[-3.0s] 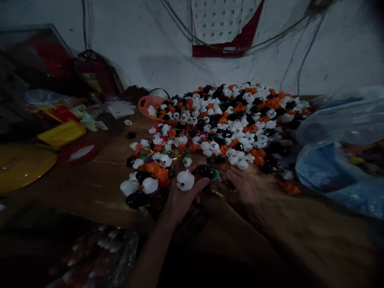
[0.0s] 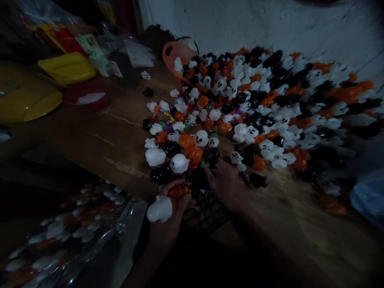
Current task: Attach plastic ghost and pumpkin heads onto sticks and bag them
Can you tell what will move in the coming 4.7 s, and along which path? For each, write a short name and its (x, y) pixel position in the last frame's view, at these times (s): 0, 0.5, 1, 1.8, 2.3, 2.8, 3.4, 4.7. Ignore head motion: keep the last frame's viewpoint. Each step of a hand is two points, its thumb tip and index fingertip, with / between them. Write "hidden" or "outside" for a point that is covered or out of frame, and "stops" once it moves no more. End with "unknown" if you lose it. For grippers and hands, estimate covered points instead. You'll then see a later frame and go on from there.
white ghost stick with orange collar: (161, 210) (162, 211) (168, 203) (173, 199) (144, 201) (144, 206) (151, 218) (129, 224)
orange pumpkin stick: (179, 193) (180, 194) (183, 191) (217, 179) (231, 175) (224, 181) (196, 186) (192, 184)
left hand: (189, 193)/(181, 182) (189, 192)/(186, 183) (191, 193)/(185, 180) (193, 215)/(188, 191) (155, 222)/(153, 209) (156, 209)/(152, 197) (166, 225)/(168, 220) (157, 222)/(161, 219)
right hand: (206, 165)/(206, 167) (202, 166)/(198, 160) (202, 165)/(198, 161) (223, 196)/(224, 197) (229, 189)/(228, 187) (209, 200)/(211, 187) (193, 205)/(193, 208) (191, 206)/(195, 196)

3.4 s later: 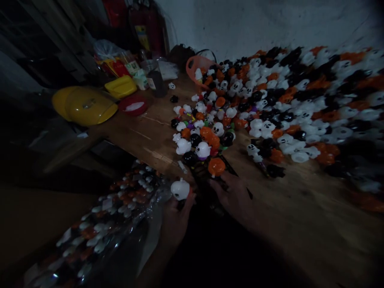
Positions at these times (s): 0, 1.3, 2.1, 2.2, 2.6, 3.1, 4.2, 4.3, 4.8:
white ghost stick with orange collar: (181, 190) (167, 189) (178, 189) (177, 188) (177, 193) (180, 195) hidden hidden hidden
orange pumpkin stick: (216, 166) (212, 167) (207, 165) (204, 165) (204, 168) (200, 168) hidden hidden (198, 168)
left hand: (192, 195)/(193, 194) (185, 191)/(188, 191) (192, 194)/(195, 191) (192, 194)/(195, 193) (193, 195)/(197, 192) (195, 199)/(196, 194) (201, 161)/(210, 146) (202, 163)/(210, 147) (210, 159)/(213, 151)
right hand: (213, 182)/(213, 185) (211, 184)/(214, 179) (198, 177)/(199, 176) (198, 178)/(199, 176) (199, 179)/(196, 176) (199, 182)/(198, 174) (211, 168)/(204, 162) (210, 168)/(201, 160) (256, 165)/(251, 164)

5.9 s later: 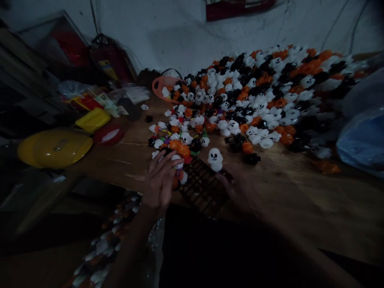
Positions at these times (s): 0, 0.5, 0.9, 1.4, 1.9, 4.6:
white skull-faced ghost stick: (215, 160) (192, 168) (187, 173) (184, 174) (182, 171) (182, 171)
left hand: (172, 170)/(182, 162) (169, 173)/(181, 163) (166, 174)/(178, 165) (186, 178)/(185, 161) (186, 177)/(189, 163) (195, 220)/(203, 215)
right hand: (218, 175)/(214, 171) (191, 178)/(189, 179) (190, 181)/(188, 180) (193, 184)/(186, 181) (238, 150)/(231, 147) (226, 175)/(227, 175)

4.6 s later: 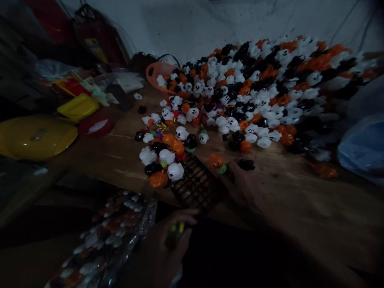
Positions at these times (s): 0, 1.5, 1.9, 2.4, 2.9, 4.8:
white ghost stick with orange collar: hidden (181, 248) (195, 255) hidden hidden hidden
orange pumpkin stick with green collar: (217, 163) hidden (208, 167) hidden hidden (205, 164)
left hand: (187, 226)/(196, 219) (187, 196)/(192, 206) (181, 201)/(190, 206) (221, 180)/(219, 176) (163, 171)/(173, 152) (174, 154)/(178, 152)
right hand: (223, 177)/(224, 177) (193, 165)/(189, 162) (220, 158)/(220, 158) (226, 192)/(229, 194) (192, 161)/(192, 162) (215, 178)/(213, 179)

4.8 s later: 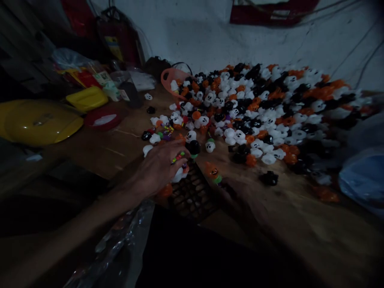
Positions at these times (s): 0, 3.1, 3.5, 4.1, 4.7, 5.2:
orange pumpkin stick with green collar: (212, 172) hidden hidden hidden (187, 165) (187, 165)
white ghost stick with green collar: hidden hidden hidden (255, 195) (222, 204) (217, 197)
right hand: (223, 187)/(219, 188) (350, 175)/(337, 178) outside/(372, 171) (331, 184)/(326, 172) (220, 140)/(214, 138) (223, 154)/(220, 152)

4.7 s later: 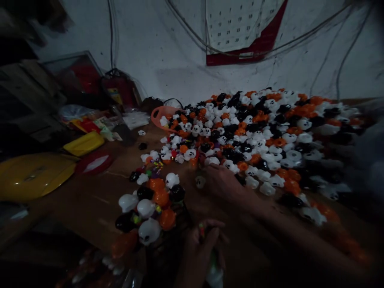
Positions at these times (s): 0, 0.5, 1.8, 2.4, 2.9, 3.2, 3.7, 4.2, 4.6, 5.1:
white ghost stick with green collar: (215, 272) (207, 261) (230, 286) outside outside outside outside (198, 226) (188, 219) (178, 219)
white ghost stick with green collar: (200, 182) (200, 182) hidden (220, 207) (207, 209) (208, 200) (222, 195) (215, 211) (213, 207) hidden
left hand: (218, 227)/(221, 227) (206, 214)/(204, 205) (231, 228)/(230, 218) (197, 254)/(197, 242) (177, 264)/(185, 247) (178, 249)/(190, 239) (203, 250)/(214, 240) (193, 230)/(199, 217) (187, 211)/(194, 204) (176, 208)/(180, 212)
right hand: (209, 176)/(203, 173) (213, 193)/(211, 189) unknown

